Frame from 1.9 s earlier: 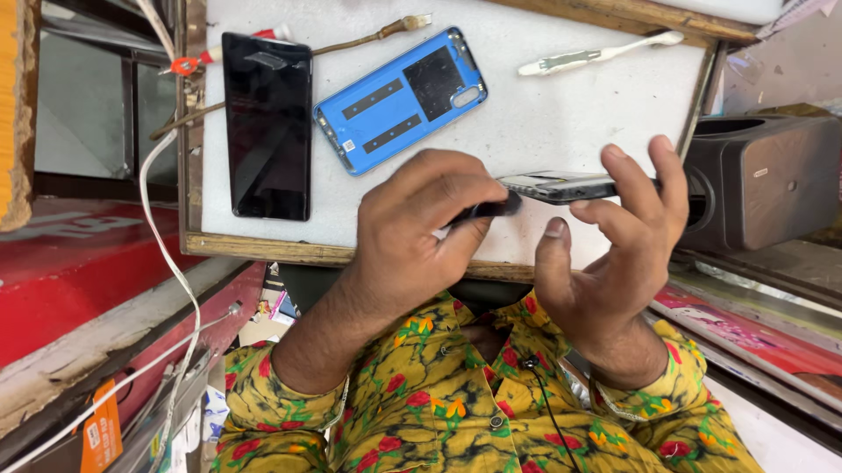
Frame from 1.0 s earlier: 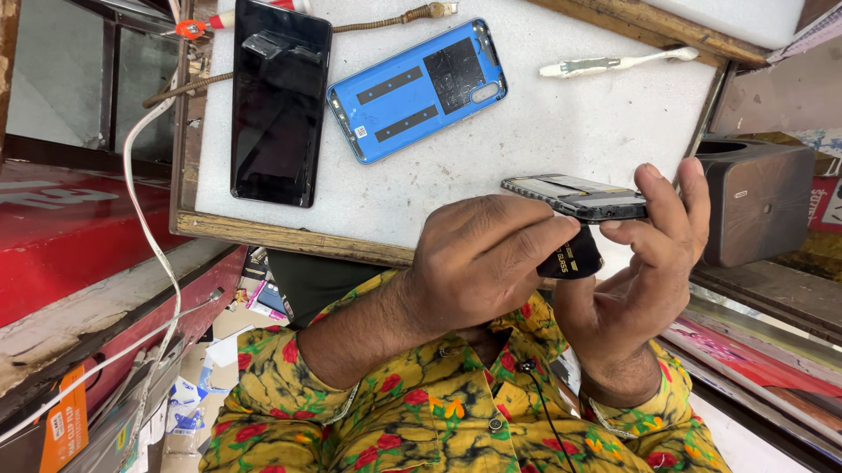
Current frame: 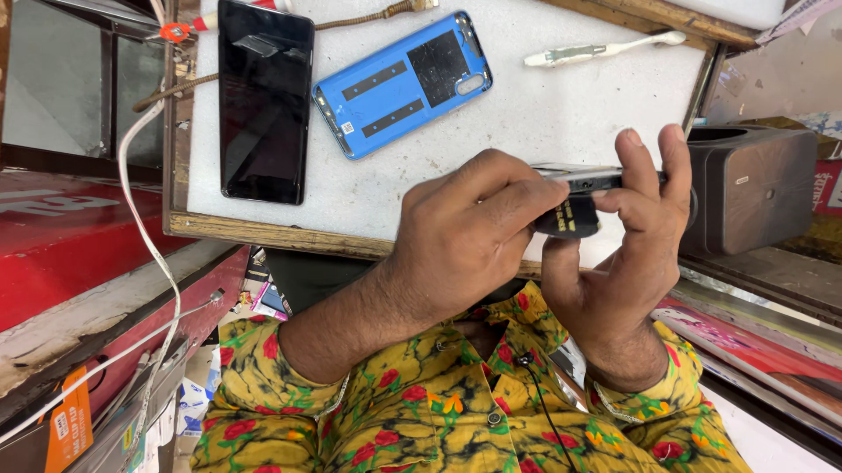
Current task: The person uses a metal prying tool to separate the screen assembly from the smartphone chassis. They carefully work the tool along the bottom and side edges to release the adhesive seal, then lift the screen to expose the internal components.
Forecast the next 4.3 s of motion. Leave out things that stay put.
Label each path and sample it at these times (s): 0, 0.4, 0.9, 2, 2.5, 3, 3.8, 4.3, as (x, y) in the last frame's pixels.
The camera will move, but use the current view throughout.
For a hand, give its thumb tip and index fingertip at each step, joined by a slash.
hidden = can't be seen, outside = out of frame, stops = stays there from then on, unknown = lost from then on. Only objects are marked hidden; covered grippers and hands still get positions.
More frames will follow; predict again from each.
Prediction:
black smartphone with loose screen and no back cover: (585, 177) (576, 175) (567, 177) (582, 186) (568, 153) (562, 144) (538, 102) (557, 106)
flat black metal prying tool: (568, 217) (528, 198) (520, 189) (543, 201) hidden hidden hidden hidden
left hand: (533, 214)/(555, 186) (523, 207)/(526, 181) (509, 200)/(512, 184) (516, 214)/(544, 187) (532, 146)/(547, 129) (559, 116)/(573, 99) (631, 171)/(641, 149) (598, 198)/(607, 173)
right hand: (580, 212)/(608, 193) (579, 209)/(604, 189) (608, 206)/(605, 182) (598, 212)/(624, 192) (640, 151)/(564, 119) (625, 125)/(514, 79) (563, 124)/(501, 84) (657, 114)/(555, 84)

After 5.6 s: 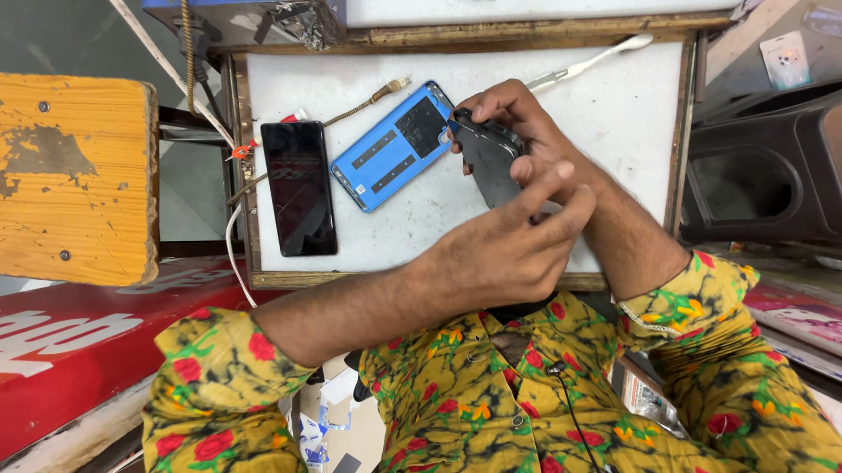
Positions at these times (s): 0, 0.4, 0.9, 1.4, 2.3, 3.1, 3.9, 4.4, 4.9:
black smartphone with loose screen and no back cover: (492, 158) (520, 151) (489, 164) (492, 181) (488, 206) (443, 161) (468, 176) stops
flat black metal prying tool: hidden (394, 120) (352, 93) stops
left hand: (536, 245)/(551, 209) (381, 114)/(388, 80) (500, 228)/(455, 129) (476, 231)/(441, 151) (455, 224)/(447, 178) (421, 171)/(412, 164) (440, 202)/(428, 198) (433, 198)/(423, 191) (431, 203)/(423, 190)
right hand: (523, 172)/(483, 118) (539, 157)/(534, 94) (494, 211)/(516, 123) (485, 246)/(525, 152) (487, 265)/(539, 219) (440, 188)/(465, 138) (457, 201)/(491, 154) stops

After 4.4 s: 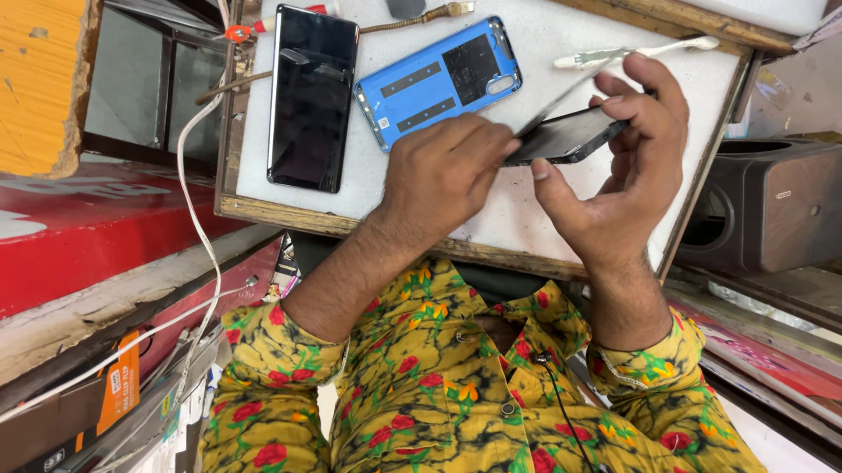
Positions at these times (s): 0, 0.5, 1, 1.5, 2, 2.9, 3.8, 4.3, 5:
left hand: (513, 148)/(507, 137) (510, 154)/(507, 135) (498, 154)/(496, 140) (497, 159)/(494, 145) (497, 161)/(497, 145) (496, 161)/(497, 144) (491, 155)/(485, 149) (490, 166)/(475, 164) (492, 158)/(492, 128)
right hand: (537, 157)/(611, 107) (535, 159)/(609, 110) (533, 165)/(607, 123) (539, 163)/(612, 125) (540, 164)/(616, 122) (533, 167)/(613, 129) (525, 160)/(607, 123) (530, 161)/(610, 125) (529, 161)/(604, 123)

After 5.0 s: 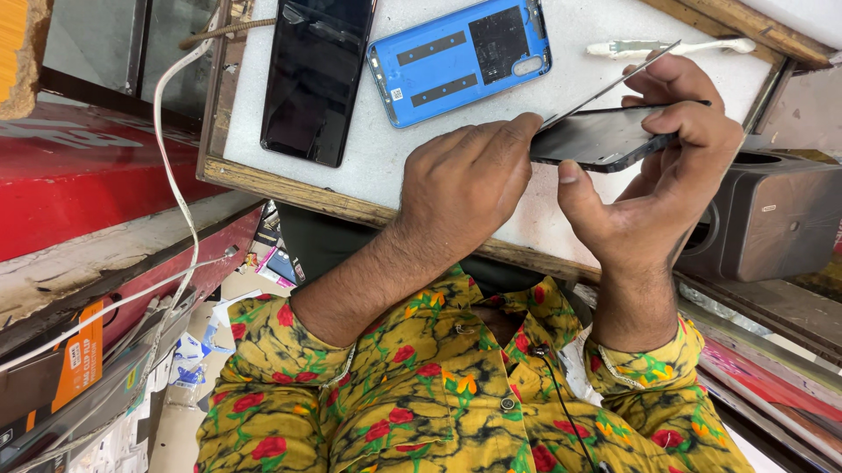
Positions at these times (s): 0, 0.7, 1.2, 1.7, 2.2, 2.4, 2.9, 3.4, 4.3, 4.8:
black smartphone with loose screen and no back cover: (601, 133) (593, 133) (594, 133) (595, 133) (599, 134) (597, 132) (601, 133) (598, 128) (617, 118) (618, 115)
left hand: (524, 148)/(531, 114) (522, 150)/(519, 128) (522, 145)/(522, 123) (525, 145)/(525, 123) (524, 150)/(522, 127) (523, 147)/(523, 126) (521, 150)/(521, 132) (516, 151)/(517, 126) (537, 142)/(536, 117) (532, 145)/(532, 122)
right hand: (565, 155)/(658, 122) (558, 158)/(651, 120) (560, 159)/(652, 121) (562, 156)/(652, 123) (562, 157)/(655, 125) (565, 154)/(656, 125) (567, 159)/(660, 126) (567, 153)/(660, 116) (587, 145)/(686, 103) (595, 142)/(689, 102)

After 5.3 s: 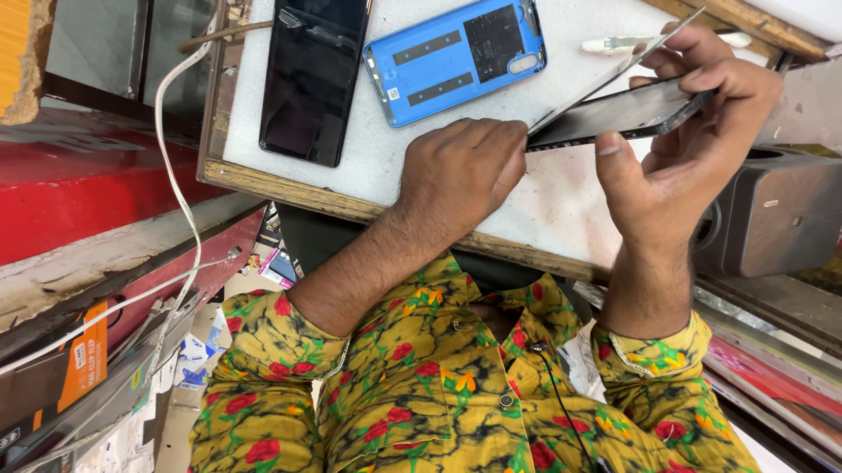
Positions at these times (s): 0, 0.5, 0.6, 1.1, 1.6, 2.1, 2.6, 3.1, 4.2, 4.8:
left hand: (522, 146)/(521, 126) (543, 132)/(545, 108) (540, 137)/(545, 111) (529, 142)/(529, 121) (516, 151)/(514, 137) (541, 140)/(543, 115) (518, 152)/(518, 136) (528, 142)/(526, 124) (510, 144)/(513, 123) (511, 151)/(507, 142)
right hand: (604, 137)/(695, 92) (602, 134)/(694, 91) (601, 136)/(692, 94) (606, 136)/(696, 91) (597, 141)/(688, 91) (613, 133)/(701, 89) (602, 129)/(691, 88) (611, 125)/(696, 81) (604, 130)/(690, 79) (606, 117)/(686, 75)

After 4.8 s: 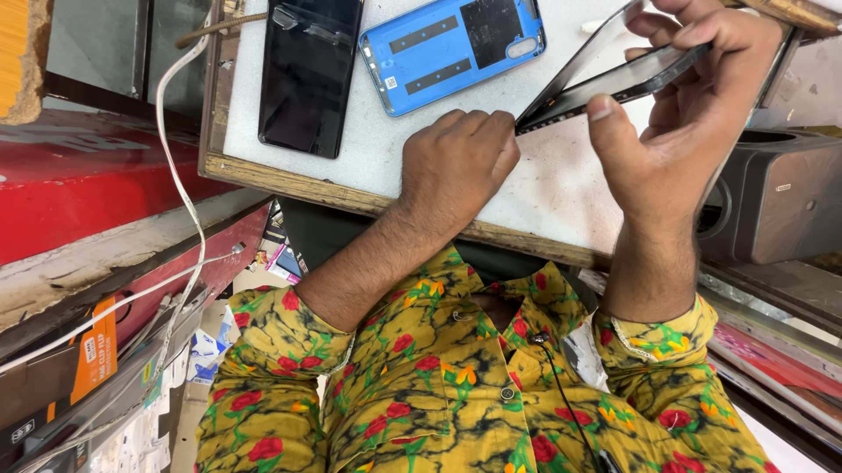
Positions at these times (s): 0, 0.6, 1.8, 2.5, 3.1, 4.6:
black smartphone with loose screen and no back cover: (605, 83) (610, 83) (613, 84) (625, 84) (611, 87) (608, 89)
left hand: (510, 136)/(505, 127) (510, 132)/(511, 114) (517, 129)/(512, 131) (524, 128)/(523, 104) (520, 134)/(513, 126) (517, 127)/(516, 113)
right hand: (604, 97)/(686, 50) (603, 106)/(691, 47) (592, 112)/(678, 58) (617, 104)/(705, 54) (593, 120)/(684, 59) (588, 118)/(676, 68)

